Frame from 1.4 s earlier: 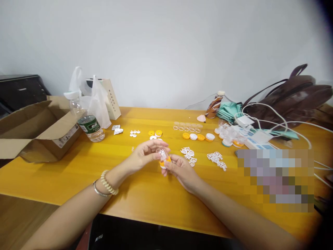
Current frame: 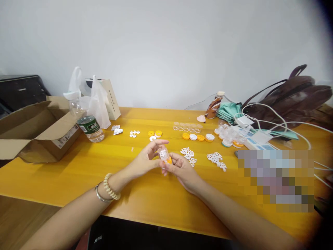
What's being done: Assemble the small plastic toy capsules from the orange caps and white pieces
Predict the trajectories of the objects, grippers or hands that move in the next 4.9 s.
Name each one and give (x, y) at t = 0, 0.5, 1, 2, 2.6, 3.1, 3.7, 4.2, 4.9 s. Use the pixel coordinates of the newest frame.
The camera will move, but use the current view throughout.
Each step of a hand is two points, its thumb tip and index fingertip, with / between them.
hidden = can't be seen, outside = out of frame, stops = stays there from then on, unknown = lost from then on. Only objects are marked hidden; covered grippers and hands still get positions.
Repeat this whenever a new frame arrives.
assembled clear-domed capsule with orange base: (165, 156) (165, 159) (166, 160) (165, 164) (166, 154) (167, 156) (178, 149) (217, 119) (213, 124)
left hand: (164, 161)/(169, 141) (155, 164)/(168, 137) (161, 156)/(164, 136) (164, 158)/(171, 159) (166, 161)/(171, 153) (166, 161)/(174, 156) (172, 171)/(170, 142) (173, 180)/(182, 160) (173, 183)/(183, 169)
right hand: (163, 165)/(162, 161) (164, 166)/(161, 160) (164, 166)/(162, 162) (167, 170)/(167, 174) (171, 160)/(165, 165) (173, 160)/(165, 166) (176, 147)/(176, 145) (214, 119)/(217, 115) (215, 120)/(215, 119)

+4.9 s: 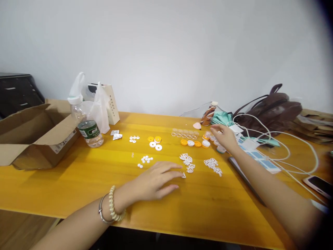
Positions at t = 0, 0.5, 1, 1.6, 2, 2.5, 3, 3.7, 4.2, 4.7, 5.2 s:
small white peg piece: (131, 141) (131, 141) (132, 140) (154, 155) (167, 165) (167, 165) (167, 165) hidden hidden hidden hidden
white round base with center hole: (159, 147) (159, 147) (159, 147) (159, 147) (159, 147) (159, 147) (160, 151) (167, 166) stops
left hand: (177, 188)/(186, 174) (149, 152)/(155, 151) (130, 138)/(130, 137) (154, 154)/(154, 154) (167, 164)/(169, 165) (155, 150)/(159, 149) (159, 152)/(159, 154) (159, 157)/(163, 155) (131, 152)/(131, 152) (134, 153)/(134, 153) (134, 154)/(134, 155)
right hand: (212, 128)/(211, 127) (181, 148)/(182, 153) (179, 153)/(180, 160) (181, 151)/(181, 157) (179, 153)/(180, 160) (179, 153)/(179, 160) (179, 153)/(180, 160) (178, 155)/(179, 161) (175, 159)/(174, 161) stops

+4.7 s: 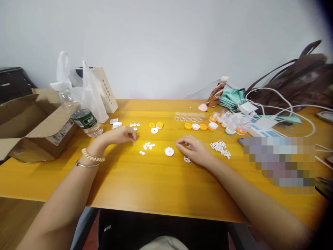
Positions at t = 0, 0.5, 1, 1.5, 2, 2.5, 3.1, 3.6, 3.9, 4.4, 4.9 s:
white round base with center hole: (169, 151) (169, 151) (169, 151) (169, 151) (169, 151) (169, 163) stops
tiny metal spring: (134, 143) (135, 142) (136, 142) (138, 141) (157, 148) (167, 160) (170, 163) hidden hidden hidden hidden
left hand: (135, 140)/(134, 141) (135, 142)/(134, 142) (135, 142)/(135, 143) (138, 141)/(137, 143) (156, 147)/(156, 148) (166, 160)/(166, 160) (170, 164)/(169, 165) (166, 155)/(169, 156) (159, 175)/(167, 163) (164, 177)/(173, 164) (161, 178)/(169, 165)
right hand: (178, 145)/(177, 147) (178, 145)/(177, 147) (178, 145)/(177, 147) (179, 145)/(177, 148) (173, 156)/(171, 148) (172, 168)/(168, 161) (172, 172)/(170, 164) (176, 171)/(170, 153) (175, 170)/(172, 159) (173, 169)/(170, 163) (172, 170)/(169, 163)

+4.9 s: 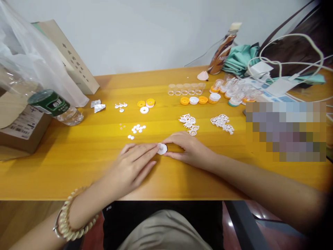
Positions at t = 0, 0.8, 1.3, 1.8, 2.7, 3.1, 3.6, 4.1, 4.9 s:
tiny white button disc: (129, 137) (129, 137) (129, 137) (129, 137) (128, 141) (140, 146) (157, 153) (158, 153) hidden
left hand: (152, 163)/(161, 148) (156, 166)/(162, 149) (156, 166)/(163, 150) (157, 168)/(164, 151) (126, 145)/(128, 146) (126, 150)/(127, 149) (153, 157)/(155, 156) (155, 156)/(158, 157) (134, 138)/(133, 138)
right hand: (165, 153)/(161, 147) (166, 153)/(163, 149) (166, 153)/(163, 151) (166, 154)/(165, 154) (167, 155)/(162, 149) (166, 159)/(160, 147) (165, 158)/(161, 149) (165, 159)/(160, 149) (165, 169)/(162, 148)

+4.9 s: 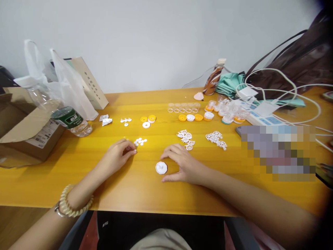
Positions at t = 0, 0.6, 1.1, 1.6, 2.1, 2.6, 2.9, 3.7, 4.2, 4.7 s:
white round base with center hole: (161, 167) (161, 168) (161, 168) (162, 169) (161, 169) (161, 169) (161, 162) (165, 155) (167, 153) (168, 154)
orange round cap: (183, 117) (183, 117) (183, 117) (183, 117) (183, 117) (183, 117) (183, 117) (183, 117) (182, 117) (165, 124)
tiny white button disc: (135, 151) (149, 164) (156, 169) (159, 169) hidden hidden hidden hidden hidden hidden
left hand: (136, 151)/(135, 151) (144, 168)/(148, 165) (153, 173)/(155, 173) (158, 175)/(157, 175) (153, 176)/(159, 173) (152, 174)/(160, 168) (156, 163)/(158, 157) (159, 151)/(156, 143) (186, 116)/(184, 116) (165, 128)/(173, 118)
right hand: (163, 181)/(161, 161) (166, 176)/(160, 162) (167, 173)/(160, 164) (164, 176)/(165, 167) (164, 177)/(166, 167) (164, 176)/(164, 167) (164, 169)/(162, 160) (166, 164)/(163, 150) (169, 161)/(166, 149) (169, 161)/(166, 148)

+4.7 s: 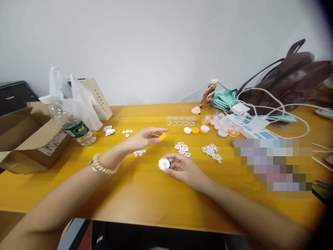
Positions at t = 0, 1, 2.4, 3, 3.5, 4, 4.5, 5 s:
orange round cap: (162, 137) (157, 157) (159, 157) (160, 163) (161, 165) stops
left hand: (162, 140)/(169, 131) (155, 161)/(161, 152) (157, 161)/(161, 154) (161, 169)/(164, 160) (161, 170)/(165, 160) (162, 172)/(163, 164) (160, 169)/(164, 163) (158, 169)/(163, 162)

